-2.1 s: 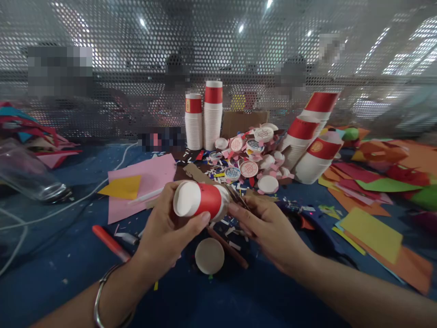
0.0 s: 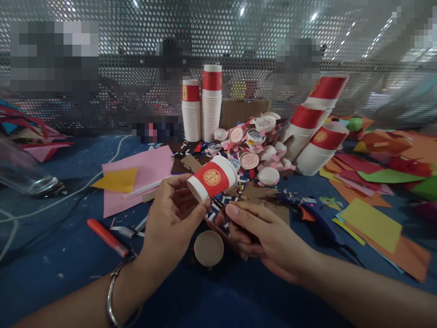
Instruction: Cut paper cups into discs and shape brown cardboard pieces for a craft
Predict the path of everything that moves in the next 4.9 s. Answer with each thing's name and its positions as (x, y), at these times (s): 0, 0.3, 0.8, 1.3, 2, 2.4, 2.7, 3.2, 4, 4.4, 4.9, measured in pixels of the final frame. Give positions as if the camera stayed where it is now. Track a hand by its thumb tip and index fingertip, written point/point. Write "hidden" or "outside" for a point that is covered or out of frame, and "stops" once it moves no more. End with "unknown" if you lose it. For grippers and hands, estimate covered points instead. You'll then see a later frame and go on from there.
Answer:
red and white paper cup: (212, 179) (213, 181) (215, 185) (226, 185) (230, 188) (230, 186) (227, 184) (226, 185) (229, 188) (231, 187) (232, 184)
small dark thread snips: (221, 208) (222, 209) (225, 213) (235, 220) (236, 224) (235, 227) hidden hidden hidden hidden hidden
left hand: (213, 198)/(195, 181) (212, 200)/(196, 180) (212, 202)/(198, 180) (220, 214)/(209, 185) (226, 217)/(210, 187) (228, 218)/(211, 191) (215, 204)/(213, 191) (220, 207)/(218, 187) (224, 213)/(220, 192) (224, 216)/(219, 186) (223, 207)/(220, 184)
right hand: (224, 203)/(222, 227) (224, 203)/(223, 228) (226, 203)/(222, 228) (231, 201)/(227, 230) (232, 206)/(232, 234) (230, 211)/(235, 234) (224, 211)/(228, 229) (224, 214)/(230, 233) (227, 215)/(234, 236) stops

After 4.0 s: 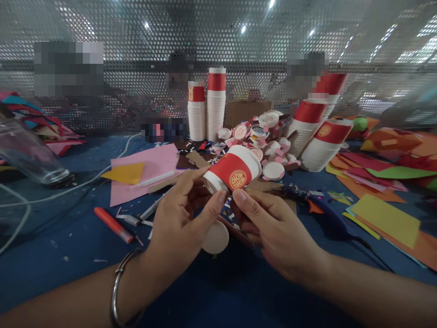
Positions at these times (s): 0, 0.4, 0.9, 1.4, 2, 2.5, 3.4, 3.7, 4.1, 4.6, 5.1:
left hand: (227, 191)/(223, 173) (228, 194)/(222, 169) (226, 183)/(224, 166) (221, 180)/(217, 168) (233, 199)/(225, 173) (226, 183)/(225, 165) (224, 183)/(228, 173) (224, 183)/(230, 172) (232, 198)/(228, 164) (224, 184)/(227, 168) (229, 203)/(220, 165)
right hand: (230, 187)/(238, 215) (232, 187)/(239, 214) (233, 185)/(240, 212) (228, 185)/(237, 215) (235, 190)/(242, 225) (233, 185)/(241, 211) (232, 187)/(239, 218) (233, 189)/(239, 220) (236, 192)/(242, 226) (230, 185)/(240, 215) (233, 191)/(239, 222)

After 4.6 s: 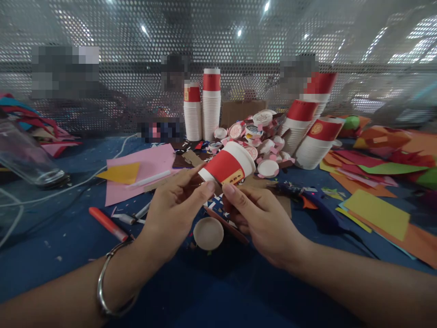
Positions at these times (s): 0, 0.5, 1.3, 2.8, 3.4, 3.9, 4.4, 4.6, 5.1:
left hand: (217, 180)/(220, 165) (222, 198)/(214, 162) (224, 191)/(220, 164) (220, 188)/(213, 171) (219, 191)/(207, 167) (220, 198)/(205, 162) (217, 182)/(206, 171) (218, 184)/(208, 175) (222, 189)/(207, 177)
right hand: (221, 180)/(232, 211) (224, 185)/(232, 217) (224, 185)/(233, 218) (223, 189)/(233, 221) (223, 188)/(233, 220) (225, 187)/(234, 219) (223, 184)/(233, 217) stops

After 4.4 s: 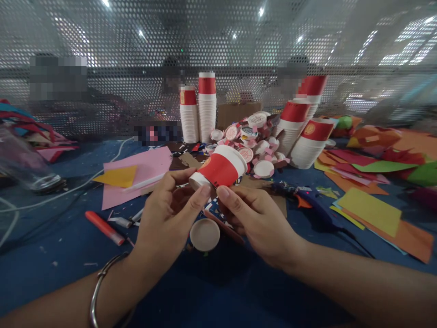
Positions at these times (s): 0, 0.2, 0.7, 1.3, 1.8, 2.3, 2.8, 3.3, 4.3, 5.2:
red and white paper cup: (219, 169) (219, 169) (218, 171) (218, 171) (220, 171) (225, 165) (256, 171) stops
white paper cup base disc: hidden hidden hidden hidden hidden (204, 185) (196, 178) (204, 181) (208, 189) (197, 199)
left hand: (211, 184)/(200, 174) (212, 186)/(202, 177) (215, 191)/(201, 179) (215, 193)/(203, 178) (217, 195)/(203, 176) (219, 194)/(203, 171) (209, 183)/(197, 168) (217, 191)/(202, 170) (223, 200)/(199, 187) (208, 199)/(211, 195)
right hand: (215, 186)/(227, 218) (215, 188)/(226, 219) (214, 187)/(226, 218) (214, 188)/(225, 219) (214, 190)/(227, 219) (218, 182)/(225, 208) (226, 175)/(224, 199) (215, 190)/(220, 207) (219, 193)/(224, 215) (223, 181)/(234, 198)

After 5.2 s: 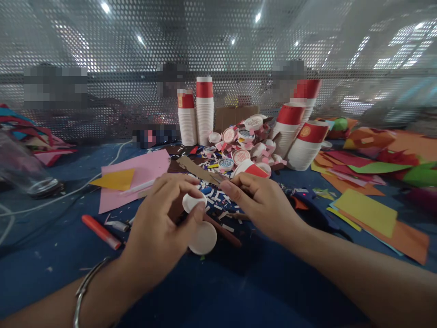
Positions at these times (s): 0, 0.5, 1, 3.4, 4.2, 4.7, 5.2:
red and white paper cup: (251, 170) (251, 170) (251, 170) (321, 122) (320, 127) stops
white paper cup base disc: (194, 202) (194, 203) (194, 203) (194, 203) (194, 180) stops
small dark thread snips: (220, 185) (223, 198) (229, 202) (220, 211) stops
right hand: (219, 184)/(231, 201) (214, 200)/(230, 210) (215, 205)/(231, 213) (326, 111)/(340, 111) (238, 205)/(244, 209) (239, 225)/(245, 228) (236, 216)/(240, 216)

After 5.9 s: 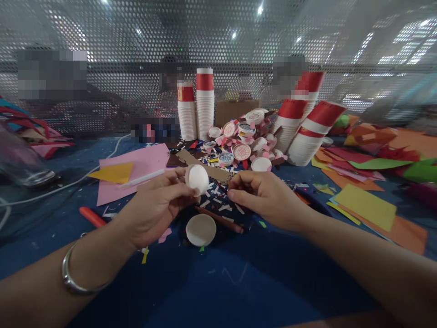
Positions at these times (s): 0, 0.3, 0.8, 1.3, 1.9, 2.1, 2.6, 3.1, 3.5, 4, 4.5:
white paper cup base disc: (197, 179) (208, 188) (208, 188) (212, 193) (197, 177) (201, 179) (204, 183) (205, 191) (205, 191) (207, 190) (206, 187)
small dark thread snips: (229, 187) (220, 181) (225, 171) (230, 165) (220, 188) (218, 193) (217, 197) (217, 203) (219, 202) (221, 199) (221, 197)
left hand: (200, 189)/(201, 174) (209, 201)/(213, 185) (215, 198)/(212, 184) (226, 210)/(218, 208) (206, 195)/(195, 183) (207, 197)/(199, 189) (209, 202)/(202, 193) (213, 211)/(201, 195) (213, 208)/(200, 194) (213, 211)/(206, 201) (213, 205)/(207, 200)
right hand: (227, 194)/(231, 199) (222, 193)/(227, 198) (227, 172)/(236, 189) (228, 174)/(229, 186) (218, 195)/(223, 199) (218, 198)/(223, 205) (218, 200)/(227, 210) (218, 209)/(227, 215) (224, 208)/(233, 217) (224, 199)/(237, 212) (226, 198)/(238, 214)

